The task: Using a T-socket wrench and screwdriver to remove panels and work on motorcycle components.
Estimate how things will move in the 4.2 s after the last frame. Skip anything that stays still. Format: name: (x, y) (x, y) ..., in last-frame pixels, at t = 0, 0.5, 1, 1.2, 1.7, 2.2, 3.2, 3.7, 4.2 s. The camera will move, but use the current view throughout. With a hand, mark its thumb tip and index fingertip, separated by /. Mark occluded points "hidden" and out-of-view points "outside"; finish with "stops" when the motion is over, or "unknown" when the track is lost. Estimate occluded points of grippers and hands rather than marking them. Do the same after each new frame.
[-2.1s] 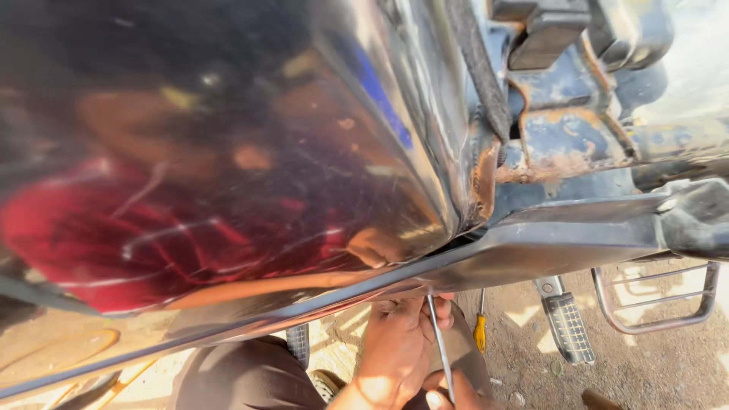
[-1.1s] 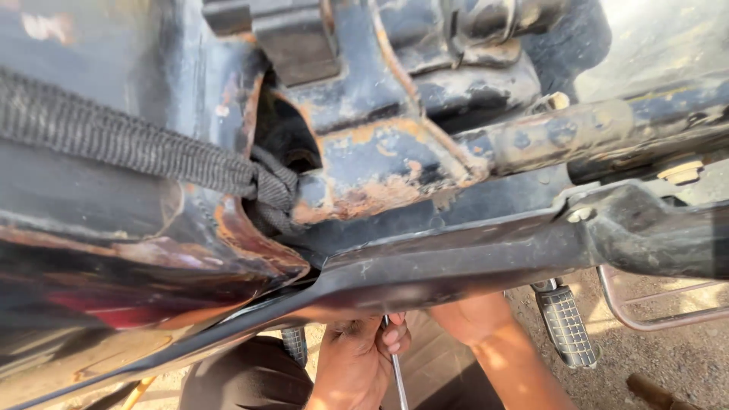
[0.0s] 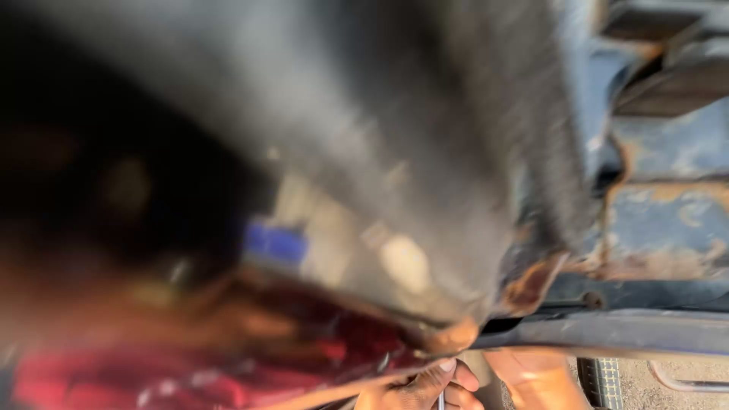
T-handle socket wrench: (442, 400) (443, 379) outside outside (435, 409) outside (419, 409) (406, 382) (394, 358)
left hand: (452, 364)/(465, 380) (445, 404)/(463, 398) (420, 395)/(438, 394) (434, 385)/(449, 377) (439, 341)/(453, 339) (417, 343)/(432, 345) (410, 356)/(431, 340) unknown
right hand: outside/(470, 354) (485, 304)/(480, 258) (505, 366)/(468, 353) outside outside (434, 313)/(429, 303) (435, 298)/(423, 305) (413, 294)/(411, 294) (423, 277)/(414, 273)

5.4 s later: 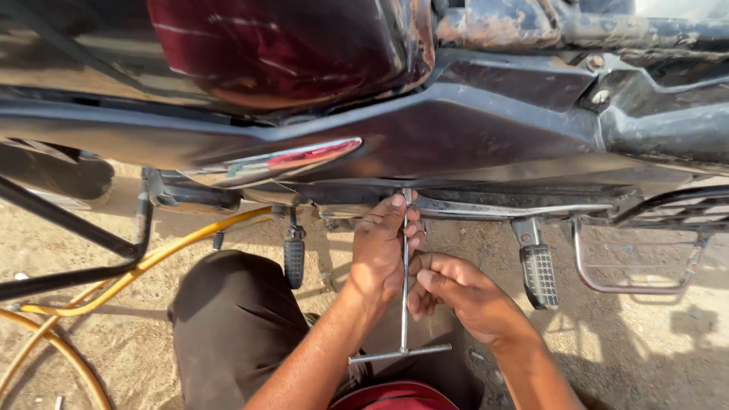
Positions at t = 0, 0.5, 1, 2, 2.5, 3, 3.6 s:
T-handle socket wrench: (406, 279) (431, 271) (440, 258) (441, 259) (429, 259) (421, 251) (416, 251)
left hand: (398, 194)/(413, 195) (405, 206)/(424, 201) (417, 205)/(442, 199) (438, 186)/(463, 179) (426, 186)/(448, 179) (411, 176)/(429, 175) (408, 187)/(426, 185)
right hand: (423, 268)/(411, 278) (430, 292)/(417, 296) (452, 277)/(432, 275) (454, 344)/(415, 328) (446, 359)/(428, 305) (432, 359)/(482, 342) (382, 343)/(385, 326)

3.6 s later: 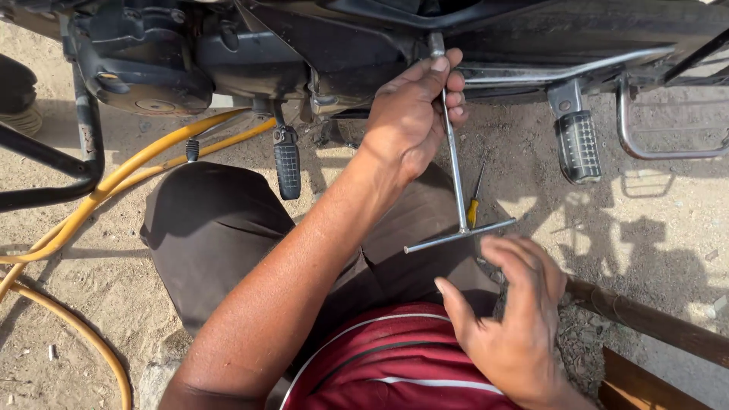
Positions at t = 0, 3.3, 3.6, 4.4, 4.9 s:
T-handle socket wrench: (451, 142) (442, 152) (443, 160) (462, 154) (428, 176)
left hand: (442, 58)/(462, 56) (440, 37)/(449, 52) (445, 43)/(458, 51) (454, 46)/(460, 63) (428, 86)/(444, 95)

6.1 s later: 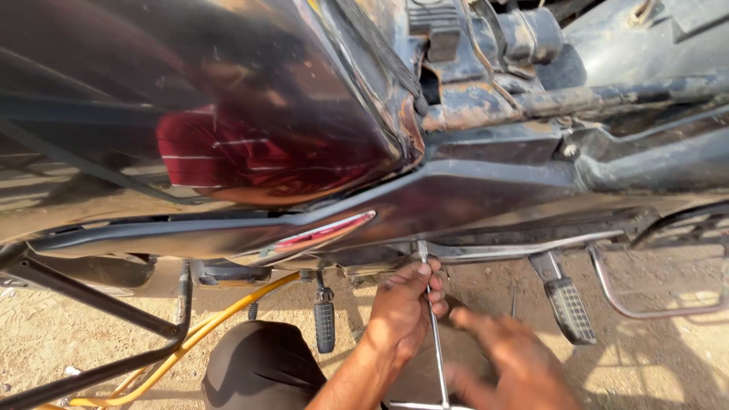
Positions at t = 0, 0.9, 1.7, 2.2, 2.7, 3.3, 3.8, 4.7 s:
T-handle socket wrench: (436, 333) (442, 316) (441, 318) (445, 303) (444, 316) (447, 308) (447, 321) hidden
left hand: (424, 267)/(438, 268) (424, 237)/(436, 237) (431, 231)/(438, 234) (435, 225)/(440, 232) (438, 226)/(443, 230) (437, 228)/(443, 233) (436, 234)/(445, 239) unknown
right hand: (449, 356)/(462, 301) (442, 406)/(448, 379) outside/(443, 400) outside/(454, 398) (472, 395)/(457, 399) outside/(466, 383) (459, 405)/(457, 386) (411, 263)/(412, 259)

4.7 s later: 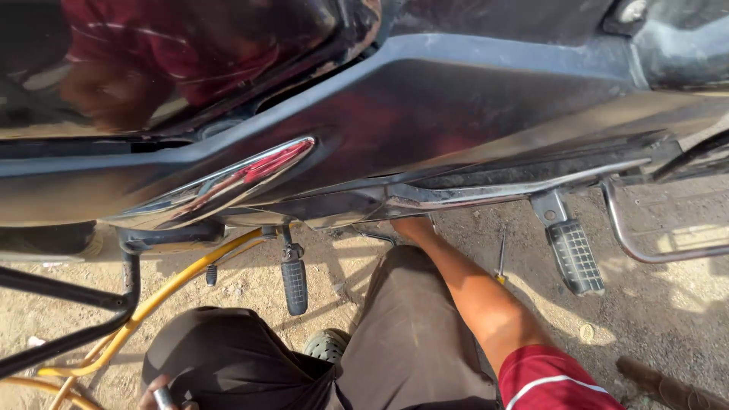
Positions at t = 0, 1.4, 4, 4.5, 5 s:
right hand: (391, 215)/(392, 210) outside outside unknown

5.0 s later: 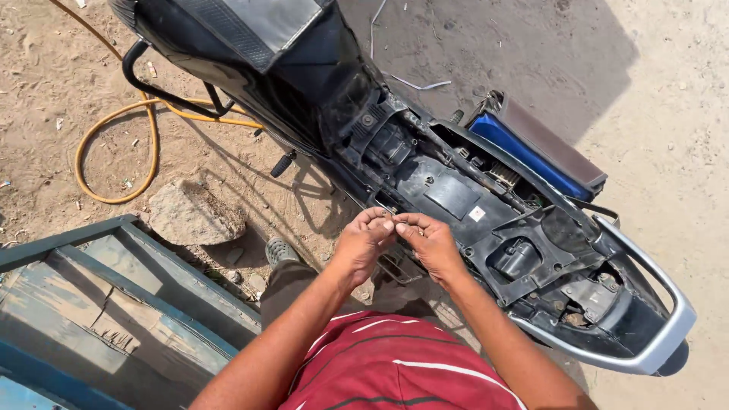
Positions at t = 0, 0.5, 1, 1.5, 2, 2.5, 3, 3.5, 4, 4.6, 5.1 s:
small brown metal bracket: (394, 220) (379, 163) (373, 154) (369, 170) (374, 177) (363, 179) (361, 173) (363, 172) (371, 172) (377, 180) hidden
small metal screw: hidden hidden (349, 162) hidden hidden hidden (360, 173) (360, 173) (363, 174) hidden hidden
left hand: (393, 224)/(389, 216) (364, 172)/(360, 166) (349, 163)/(351, 153) (359, 170)/(363, 167) (372, 173)/(376, 170) (360, 181)/(366, 176) (356, 176)/(361, 172) (358, 175)/(363, 171) (361, 174)/(365, 169) (362, 187)/(365, 174) (354, 172)/(337, 155)
right hand: (400, 228)/(395, 222) (386, 165)/(385, 166) (378, 152)/(375, 153) (395, 167)/(393, 164) (373, 174)/(371, 166) (360, 183)/(358, 174) (357, 177)/(357, 170) (359, 180)/(358, 172) (361, 177)/(364, 164) (369, 182)/(371, 176) (350, 148)/(352, 140)

